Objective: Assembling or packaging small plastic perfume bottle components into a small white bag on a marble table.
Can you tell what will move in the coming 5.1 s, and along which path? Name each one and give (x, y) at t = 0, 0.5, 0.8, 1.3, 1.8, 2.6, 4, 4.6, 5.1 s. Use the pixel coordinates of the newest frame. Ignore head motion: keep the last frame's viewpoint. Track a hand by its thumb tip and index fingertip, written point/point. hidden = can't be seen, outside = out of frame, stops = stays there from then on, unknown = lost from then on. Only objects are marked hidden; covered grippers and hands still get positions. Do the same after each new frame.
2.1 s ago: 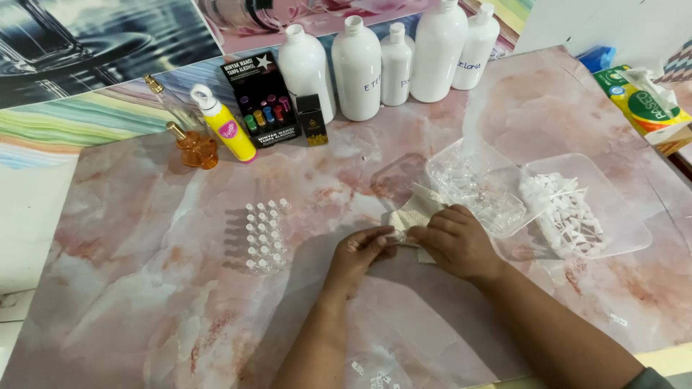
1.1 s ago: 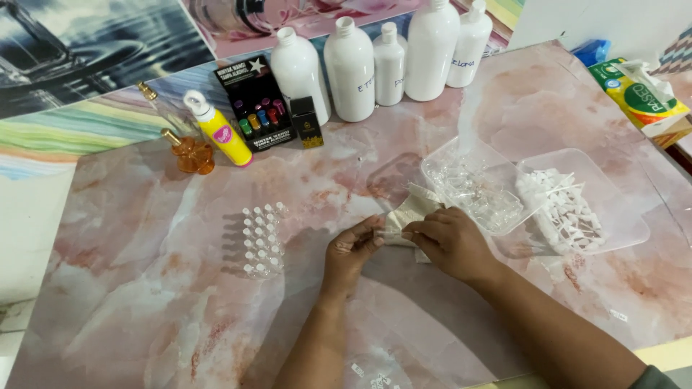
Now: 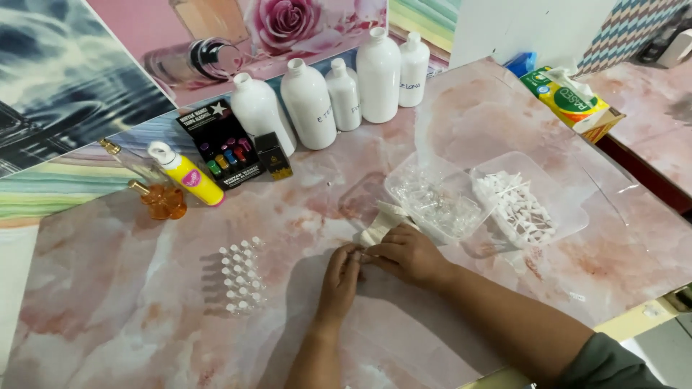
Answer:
thin white swab stick: hidden hidden hidden hidden hidden (363, 237) (373, 248) (366, 239) (374, 251)
left hand: (357, 255)/(363, 248) (351, 257)/(352, 243) (351, 252)/(354, 239) (344, 251)/(354, 246) (345, 255)/(355, 244) (359, 254)/(353, 238) (366, 261)/(357, 245) (364, 254)/(352, 250) (369, 267)/(361, 255)
right hand: (366, 257)/(367, 251) (365, 248)/(359, 241) (367, 249)/(363, 241) (364, 253)/(358, 245) (369, 256)/(368, 250) (371, 226)/(369, 231) (377, 245)/(375, 240) (373, 228)/(370, 232) (380, 243)/(378, 236)

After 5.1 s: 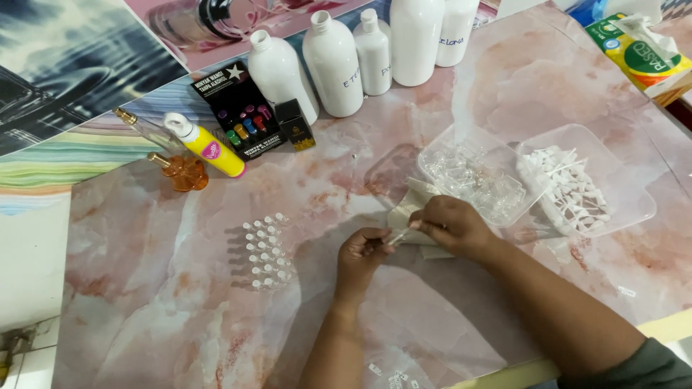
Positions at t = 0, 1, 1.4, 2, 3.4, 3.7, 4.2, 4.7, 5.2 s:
small clear vial: (391, 241) (372, 231) (384, 231) (386, 232) (397, 243) (389, 241) (390, 239) (392, 239) (399, 240)
thin white swab stick: (403, 232) (387, 226) (402, 222) (403, 221) (412, 243) (403, 234) (406, 227) (404, 232) (413, 241)
left hand: (396, 247)/(388, 235) (377, 236)/(372, 224) (389, 241)/(376, 227) (394, 240)/(381, 230) (392, 245)/(386, 236) (398, 246)/(385, 235) (401, 242)/(386, 236) (399, 243)/(390, 232) (403, 242)/(395, 234)
right hand: (410, 224)/(408, 217) (402, 227)/(394, 215) (415, 203)/(417, 219) (418, 202)/(416, 215) (422, 235)/(416, 226) (418, 215)/(408, 223) (427, 203)/(416, 210) (419, 208)/(414, 223) (417, 227)/(412, 232)

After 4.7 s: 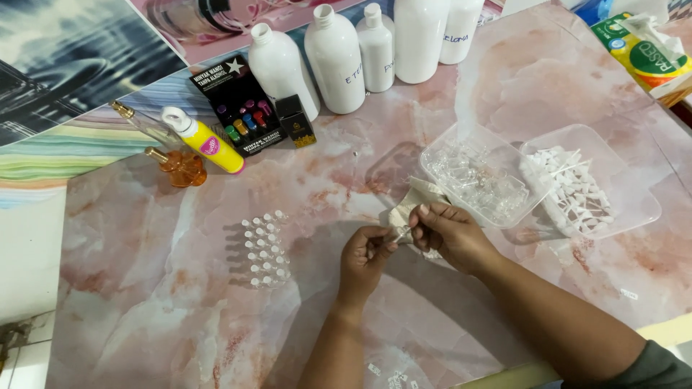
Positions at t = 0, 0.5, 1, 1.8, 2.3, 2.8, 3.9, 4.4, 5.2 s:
small clear vial: (393, 239) (399, 240) (396, 243) (378, 223) (398, 239) (391, 242) (383, 234) (386, 229) (377, 231)
thin white swab stick: (404, 232) (418, 242) (409, 237) (398, 220) (411, 232) hidden hidden (390, 232) (384, 232)
left hand: (399, 243)/(391, 232) (404, 242)/(395, 233) (405, 246)/(393, 234) (379, 230)/(376, 215) (392, 237)/(402, 227) (383, 232)/(396, 238) (387, 236)/(376, 228) (386, 235)/(382, 219) (396, 238)/(378, 223)
right hand: (421, 208)/(415, 223) (419, 227)/(413, 232) (422, 207)/(418, 225) (415, 209)/(407, 215) (423, 199)/(415, 219) (407, 261)/(393, 257) (401, 250)/(391, 245) (406, 229)/(400, 219) (409, 222)/(402, 215)

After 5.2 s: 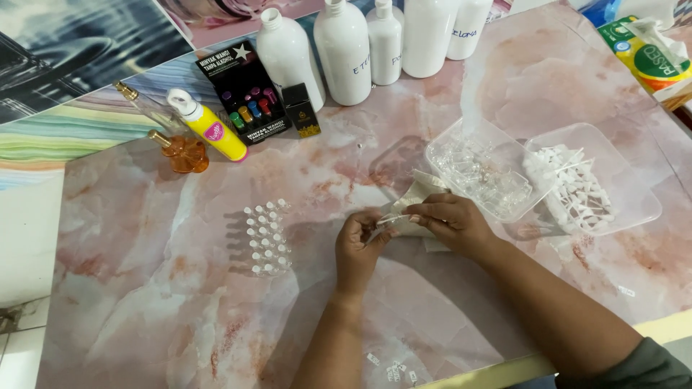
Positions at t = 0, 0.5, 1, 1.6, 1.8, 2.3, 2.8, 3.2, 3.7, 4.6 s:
cream cloth: (416, 201) (416, 201) (416, 201) (416, 201) (416, 201) (416, 201) (421, 222) (406, 231) (417, 239) (419, 226)
small clear vial: (381, 223) (388, 227) (391, 223) (396, 230) (373, 215) (353, 214) (384, 223) hidden hidden hidden
thin white swab stick: (396, 217) (402, 224) (403, 218) (423, 209) (415, 210) (375, 227) stops
left hand: (400, 230)/(382, 214) (395, 230)/(385, 222) (400, 231)/(383, 220) (408, 236)/(400, 224) (381, 219)/(373, 210) (364, 214)/(349, 197) (393, 227)/(379, 212) (406, 241)/(395, 238) (405, 243)/(398, 228) (390, 230)/(371, 200)
right hand: (413, 214)/(407, 207) (413, 217)/(410, 212) (411, 220)/(408, 214) (423, 209)/(420, 204) (419, 210)/(414, 203) (399, 236)/(384, 222) (419, 205)/(417, 201) (406, 223)/(404, 216) (415, 229)/(415, 217) (419, 209)/(415, 194)

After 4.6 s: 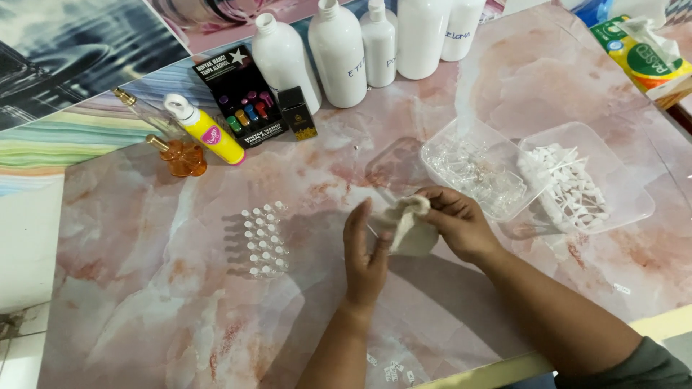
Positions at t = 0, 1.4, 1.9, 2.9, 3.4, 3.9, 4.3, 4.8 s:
cream cloth: (410, 226) (407, 239) (413, 244) (398, 242) (404, 239) (412, 230) (431, 203) (444, 227)
small clear vial: hidden hidden hidden hidden hidden hidden (338, 213) (360, 220)
thin white swab stick: (372, 230) (372, 230) (372, 230) (372, 230) (372, 230) (372, 230) (372, 230) (377, 211)
left hand: (386, 231)/(366, 201) (404, 242)/(386, 230) (399, 238)/(396, 237) (389, 239)/(377, 204) (395, 241)/(382, 220) (391, 234)/(371, 202) (343, 220)/(329, 205) (373, 221)/(362, 209)
right hand: (415, 209)/(411, 195) (406, 228)/(405, 216) (412, 226)/(405, 213) (392, 239)/(388, 223) (397, 229)/(396, 219) (410, 216)/(409, 207) (402, 232)/(398, 221) (387, 249)/(383, 221)

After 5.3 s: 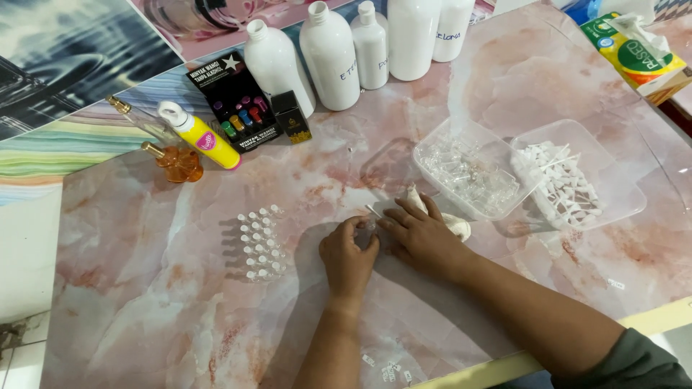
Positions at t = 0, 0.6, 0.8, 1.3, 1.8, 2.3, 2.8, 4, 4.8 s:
small clear vial: (365, 227) hidden hidden hidden hidden hidden hidden (383, 225) (379, 229)
white plastic vial cap: hidden hidden hidden hidden (575, 184) hidden hidden (391, 222) (386, 223)
left hand: (375, 237)/(366, 220) (365, 242)/(347, 207) (403, 230)/(394, 206) (573, 156)/(575, 178) (617, 172)/(572, 166) (473, 234)/(452, 199) (371, 234)/(368, 221) (390, 235)/(382, 207) (386, 234)/(381, 220)
right hand: (388, 250)/(380, 222) (389, 237)/(376, 219) (415, 213)/(406, 197) (576, 193)/(565, 181) (594, 190)/(584, 193) (469, 211)/(464, 198) (390, 211)/(390, 202) (392, 219)/(397, 212) (396, 227)/(395, 220)

